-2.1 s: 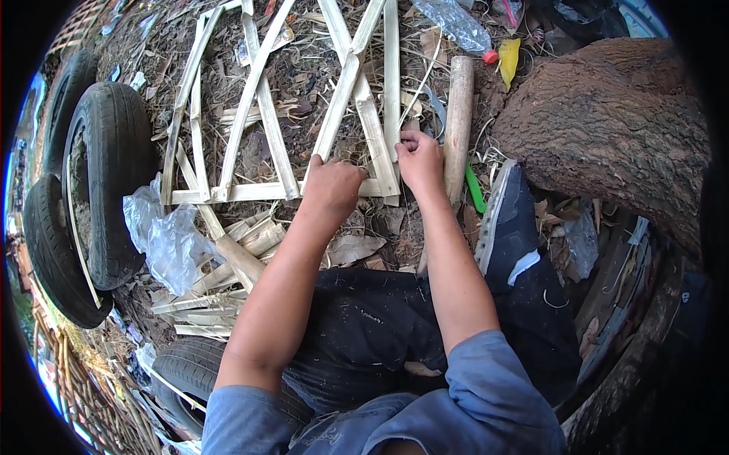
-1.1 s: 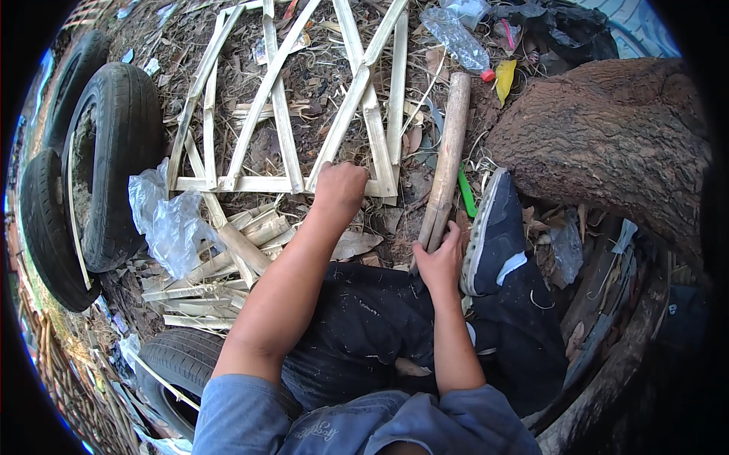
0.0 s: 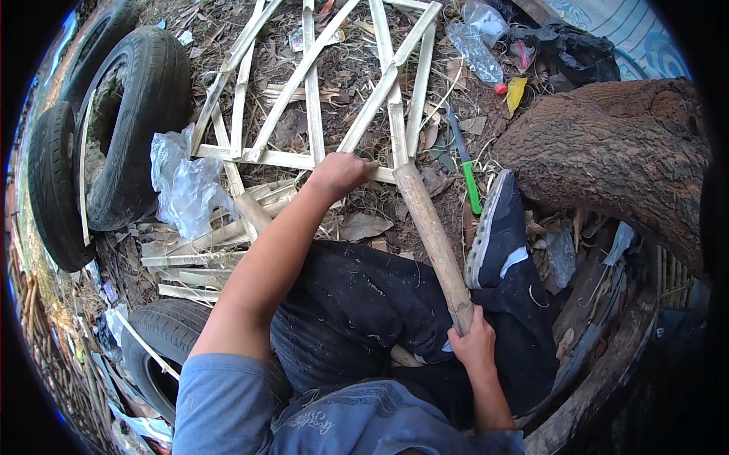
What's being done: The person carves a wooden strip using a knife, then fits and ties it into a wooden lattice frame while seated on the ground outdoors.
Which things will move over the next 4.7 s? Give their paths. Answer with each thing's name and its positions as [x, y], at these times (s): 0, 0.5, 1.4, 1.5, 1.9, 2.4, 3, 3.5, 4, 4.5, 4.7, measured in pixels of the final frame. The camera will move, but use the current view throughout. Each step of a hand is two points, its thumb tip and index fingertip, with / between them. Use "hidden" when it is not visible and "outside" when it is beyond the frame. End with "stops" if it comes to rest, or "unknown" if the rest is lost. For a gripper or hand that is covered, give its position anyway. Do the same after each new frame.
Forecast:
bamboo lattice frame: [316, 82] [314, 87] [317, 81] [318, 81] [316, 85] [318, 86] [314, 87] [316, 94] stops
thick wooden stick: [437, 245] [439, 244] [445, 241] [440, 243] [454, 246] [461, 240] [442, 240] [439, 245] [448, 240] [464, 235] [458, 238]

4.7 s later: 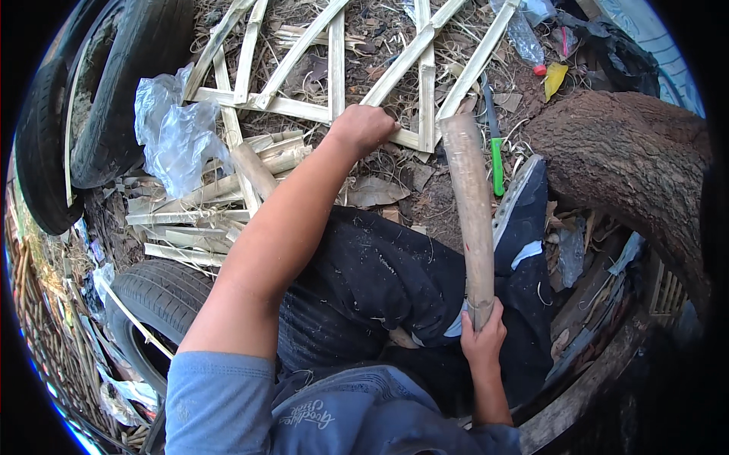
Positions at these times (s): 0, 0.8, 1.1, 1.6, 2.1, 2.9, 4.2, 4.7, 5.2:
bamboo lattice frame: [338, 43] [335, 49] [339, 44] [346, 25] outside hidden hidden [63, 194] hidden
thick wooden stick: [475, 218] [457, 226] [481, 214] [523, 257] [592, 314] [575, 292] stops
left hand: [390, 131]/[379, 134] [390, 131]/[379, 133] [386, 130]/[378, 131] [373, 131]/[382, 121] [251, 25]/outside unknown
right hand: [463, 314]/[489, 297] [461, 312]/[484, 293] [463, 310]/[490, 293] [477, 352]/[498, 339] [539, 370]/[552, 367] [564, 333]/[601, 303] unknown

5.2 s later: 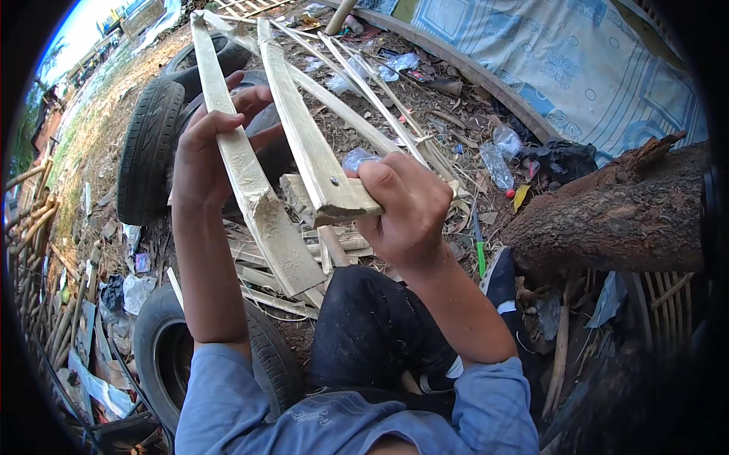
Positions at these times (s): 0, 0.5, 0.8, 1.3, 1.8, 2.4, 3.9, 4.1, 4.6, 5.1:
bamboo lattice frame: [336, 131] [389, 121] [383, 152] [377, 167] [405, 159] [405, 161] [385, 147] [380, 148] [382, 150] [386, 145]
left hand: [232, 115]/[245, 74] [331, 112]/[344, 114] [326, 169]/[332, 164] [337, 207]/[332, 201] [383, 209]/[375, 200] [373, 210]/[368, 204] [362, 201]/[358, 196] [365, 198]/[361, 195] [362, 200]/[354, 196] [366, 210]/[382, 193]
right hand: [339, 176]/[365, 179] [381, 165]/[382, 162] [370, 204]/[365, 200] [373, 221]/[366, 215] [419, 214]/[412, 210] [412, 217]/[407, 213] [402, 207]/[395, 203] [407, 213]/[394, 196] [402, 225]/[384, 207] [410, 237]/[411, 210]

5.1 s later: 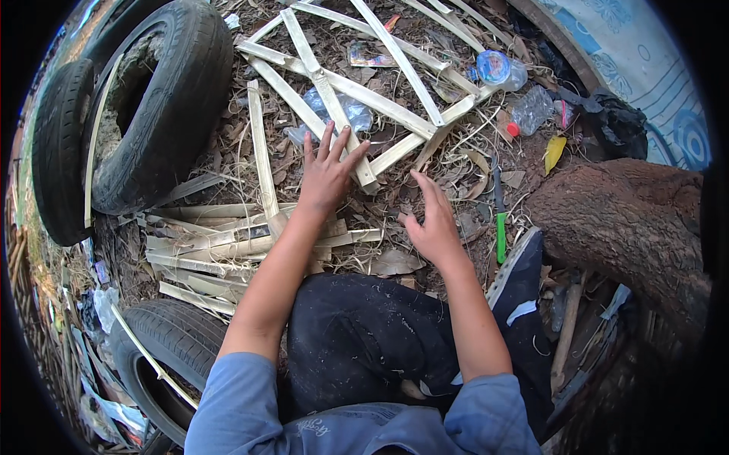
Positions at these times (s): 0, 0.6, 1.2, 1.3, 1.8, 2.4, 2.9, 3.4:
bamboo lattice frame: [370, 71] [404, 72] [402, 75] [403, 80] [405, 83] [401, 68] stops
thick wooden stick: [567, 328] [567, 328] [567, 328] [567, 328] [567, 328] [573, 335] [583, 342] [538, 326]
left hand: [345, 170]/[368, 144] [397, 163]/[422, 136] [396, 177]/[405, 162] [396, 186]/[406, 167] [401, 179]/[403, 161] [348, 149]/[375, 140] [356, 154]/[388, 139] [372, 171]/[393, 147]
right hand: [414, 216]/[415, 174] [450, 309]/[472, 277] [449, 316]/[471, 284] [447, 316]/[467, 285] [509, 345]/[519, 334] [545, 390]/[553, 387] [548, 408]/[566, 399] [511, 409]/[536, 393]

